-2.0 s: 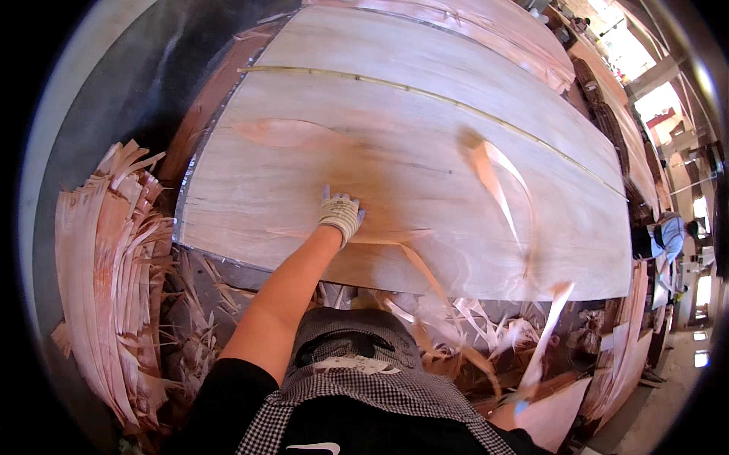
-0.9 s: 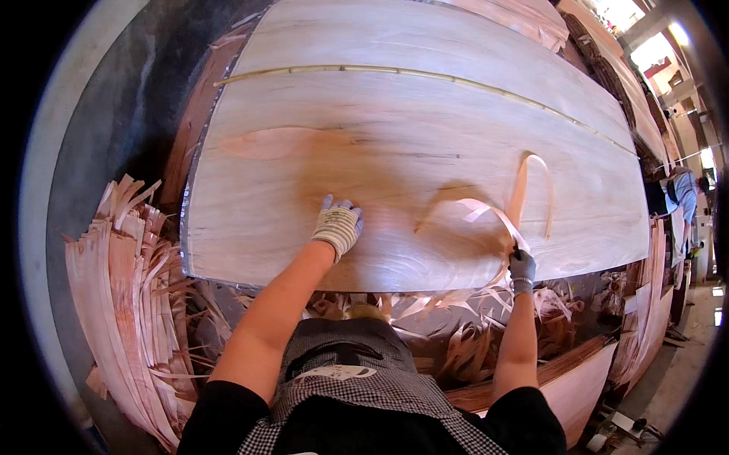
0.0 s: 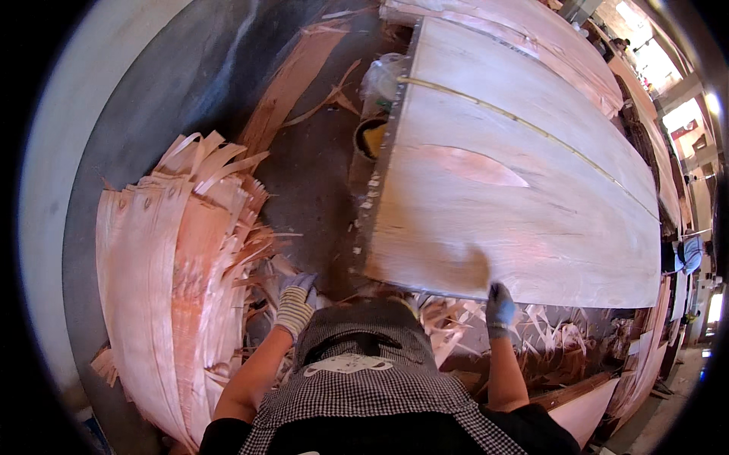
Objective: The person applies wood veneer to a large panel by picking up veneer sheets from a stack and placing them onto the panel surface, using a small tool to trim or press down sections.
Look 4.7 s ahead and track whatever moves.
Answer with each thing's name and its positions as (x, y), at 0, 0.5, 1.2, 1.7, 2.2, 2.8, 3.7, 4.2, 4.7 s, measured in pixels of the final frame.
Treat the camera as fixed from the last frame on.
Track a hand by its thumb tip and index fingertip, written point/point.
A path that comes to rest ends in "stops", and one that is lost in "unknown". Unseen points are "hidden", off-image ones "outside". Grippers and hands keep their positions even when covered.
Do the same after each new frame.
small black knife: (510, 274) (433, 263) (398, 254) (349, 144) (344, 159) (336, 182) (495, 277) (506, 257) (542, 282)
white paper tape strip: hidden hidden (360, 221) (323, 131) (351, 185) (344, 160) (494, 266) (509, 246) (526, 284)
left hand: (314, 291)/(316, 275) (306, 230)/(310, 221) (354, 223)/(349, 229) (335, 124)/(334, 128) (355, 150)/(367, 160) (322, 167)/(334, 177) (467, 215)/(477, 216) (500, 235)/(513, 233) (512, 245)/(526, 243)
right hand: (491, 289)/(494, 283) (436, 269)/(440, 255) (402, 251)/(410, 243) (340, 140)/(344, 142) (321, 241)/(322, 243) (331, 174)/(337, 182) (493, 269)/(488, 272) (505, 253)/(503, 263) (541, 273)/(535, 277)

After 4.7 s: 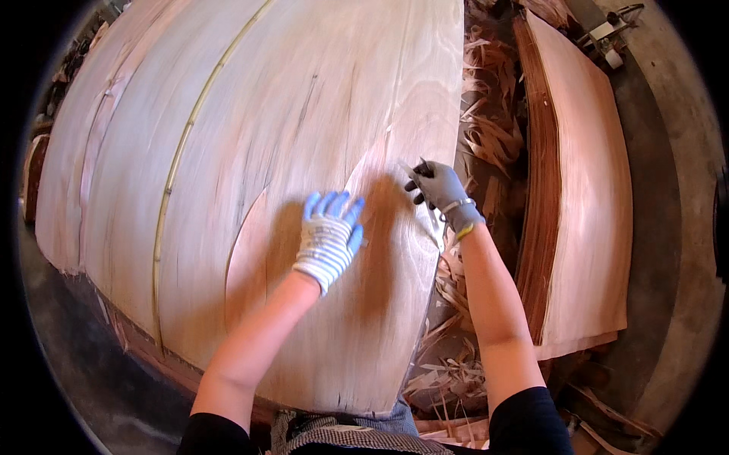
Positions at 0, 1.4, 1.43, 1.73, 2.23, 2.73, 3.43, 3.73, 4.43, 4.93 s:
long bamboo stick: (196, 105) (196, 105) (196, 105) (196, 105) (196, 105) (196, 105) (196, 105) (200, 132) (183, 215) (121, 273)
small black knife: (423, 169) (302, 189) (309, 181) (296, 335) (272, 353) (262, 294) (377, 351) (306, 404) (204, 420) hidden
white paper tape strip: (424, 210) (316, 233) (313, 222) (283, 350) (267, 378) (242, 302) (262, 315) stops
left hand: (358, 232)/(359, 204) (281, 217)/(280, 196) (283, 214)/(282, 195) (212, 273)/(210, 252) (258, 378)/(253, 360) (244, 325)/(239, 302) (192, 307)/(179, 285) (176, 356)/(167, 340) (155, 373)/(156, 359) (76, 270)/(74, 261)
right hand: (409, 172)/(411, 178) (298, 189)/(306, 189) (307, 181)/(313, 182) (292, 335)/(293, 334) (266, 360)/(273, 353) (255, 300)/(264, 295) (363, 350)/(368, 350) (298, 401)/(296, 396) (194, 414)/(196, 402) (184, 394)/(190, 388)

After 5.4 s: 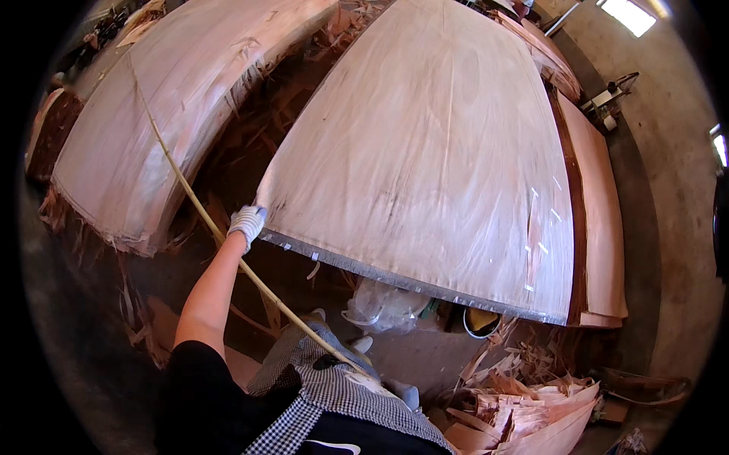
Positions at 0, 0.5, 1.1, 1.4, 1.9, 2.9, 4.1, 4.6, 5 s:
large patched veneer sheet: (427, 131) (465, 123) (456, 104) (456, 119) (519, 161) (585, 217) (604, 228) (599, 225) (589, 233)
long bamboo stick: (216, 233) (343, 166) (457, 156) (496, 170) (595, 280) hidden hidden hidden hidden
small black knife: hidden hidden hidden (436, 330) (544, 352) (623, 343) hidden hidden hidden
left hand: (270, 213)/(268, 219) (381, 201)/(396, 190) (281, 220)/(285, 224) (297, 225)/(298, 231) (421, 248)/(419, 250) (586, 303)/(580, 309) (587, 310)/(583, 310) (592, 306)/(588, 303) (575, 317)/(571, 316)
right hand: (378, 394)/(380, 385) (387, 388)/(392, 387) (415, 363)/(416, 369) (442, 312)/(439, 321) (556, 323)/(549, 327) (628, 329)/(627, 329) (642, 320)/(642, 319) (631, 315)/(631, 315) (618, 321)/(619, 321)

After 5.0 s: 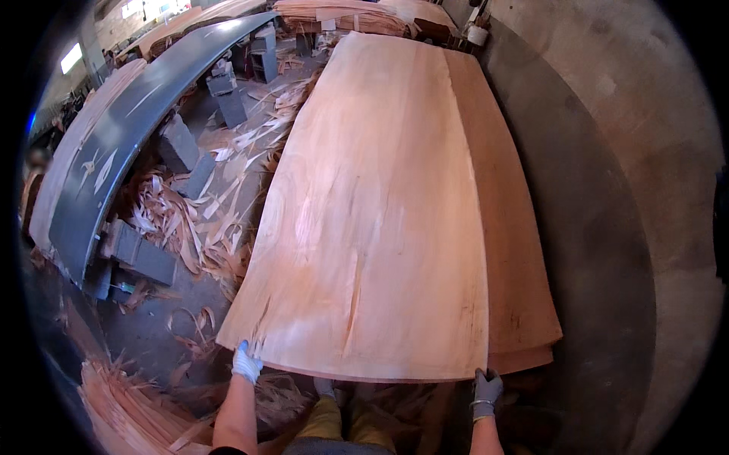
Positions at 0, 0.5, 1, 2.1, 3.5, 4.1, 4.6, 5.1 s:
large patched veneer sheet: (376, 182) (375, 184) (367, 182) (363, 252) (398, 195) (434, 194) (396, 213) (396, 213)
long bamboo stick: hidden hidden hidden hidden (443, 350) (515, 253) (531, 250) (457, 221)
left hand: (242, 343)/(250, 340) (240, 336)/(250, 332) (250, 319)/(259, 315) (265, 335)/(265, 336) (343, 362)/(344, 347) (342, 359)/(333, 346) (342, 360)/(333, 347) (349, 335)/(342, 336)
right hand: (478, 373)/(480, 375) (476, 373)/(478, 376) (478, 348)/(480, 354) (485, 350)/(489, 346) (429, 414)/(434, 409) (501, 368)/(503, 368) (523, 382)/(528, 380) (439, 352)/(441, 353)

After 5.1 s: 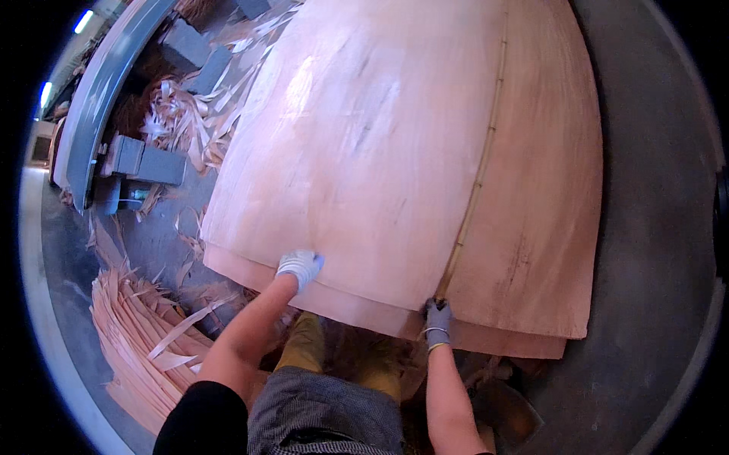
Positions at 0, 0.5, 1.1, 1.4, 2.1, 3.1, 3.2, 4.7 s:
long bamboo stick: (491, 131) (487, 127) (482, 135) (481, 144) (476, 155) (483, 118) (478, 123) (95, 77)
narrow veneer sliver: hidden hidden (272, 186) (305, 202) (310, 187) (220, 335) (225, 345) hidden
left hand: (317, 258)/(312, 257) (327, 234)/(314, 213) (295, 220)/(288, 215) (318, 223)/(302, 215) (312, 223)/(308, 225) (238, 369)/(227, 363) (243, 382)/(233, 375) (113, 277)/(119, 272)
right hand: (430, 300)/(433, 301) (434, 301)/(439, 301) (434, 299)/(441, 299) (434, 298)/(442, 298) (311, 271)/(310, 274) (443, 293)/(458, 286) (446, 293)/(456, 292) (90, 174)/(91, 177)

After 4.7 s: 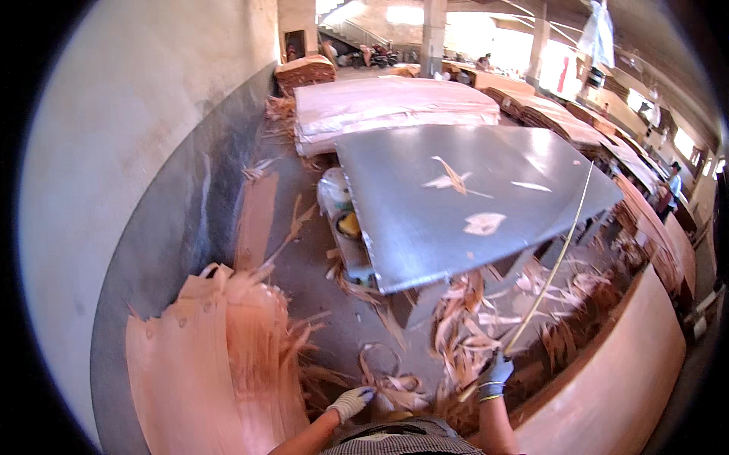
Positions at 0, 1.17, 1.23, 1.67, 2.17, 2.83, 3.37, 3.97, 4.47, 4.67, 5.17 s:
long bamboo stick: (558, 262) (370, 140) (360, 133) (310, 102) (314, 93) (322, 89) (329, 89) (331, 89) (319, 96) (325, 95) (332, 89)
large plain veneer sheet: (399, 98) (399, 98) (399, 98) (399, 98) (399, 98) (399, 98) (333, 93) (330, 84) (328, 79) (328, 81) (323, 77)
small black knife: hidden (341, 170) (333, 162) (298, 124) (307, 129) (313, 131) (303, 117) (307, 123) (296, 105) (296, 102) (295, 95)
left hand: (373, 395)/(372, 389) (287, 164)/(288, 169) (281, 157)/(282, 162) (260, 138)/(261, 143) (276, 116)/(276, 119) (292, 102)/(293, 105) (302, 102)/(307, 100) (307, 102)/(310, 104) (308, 90)/(311, 92) (306, 90)/(309, 92) (301, 95)/(304, 97)
right hand: (502, 347)/(500, 353) (350, 157)/(351, 160) (341, 149)/(342, 151) (301, 118)/(301, 120) (311, 124)/(312, 125) (313, 129)/(313, 131) (310, 115)/(310, 116) (307, 122)/(308, 124) (295, 105)/(297, 104) (291, 110)/(293, 110) (303, 91)/(301, 93)

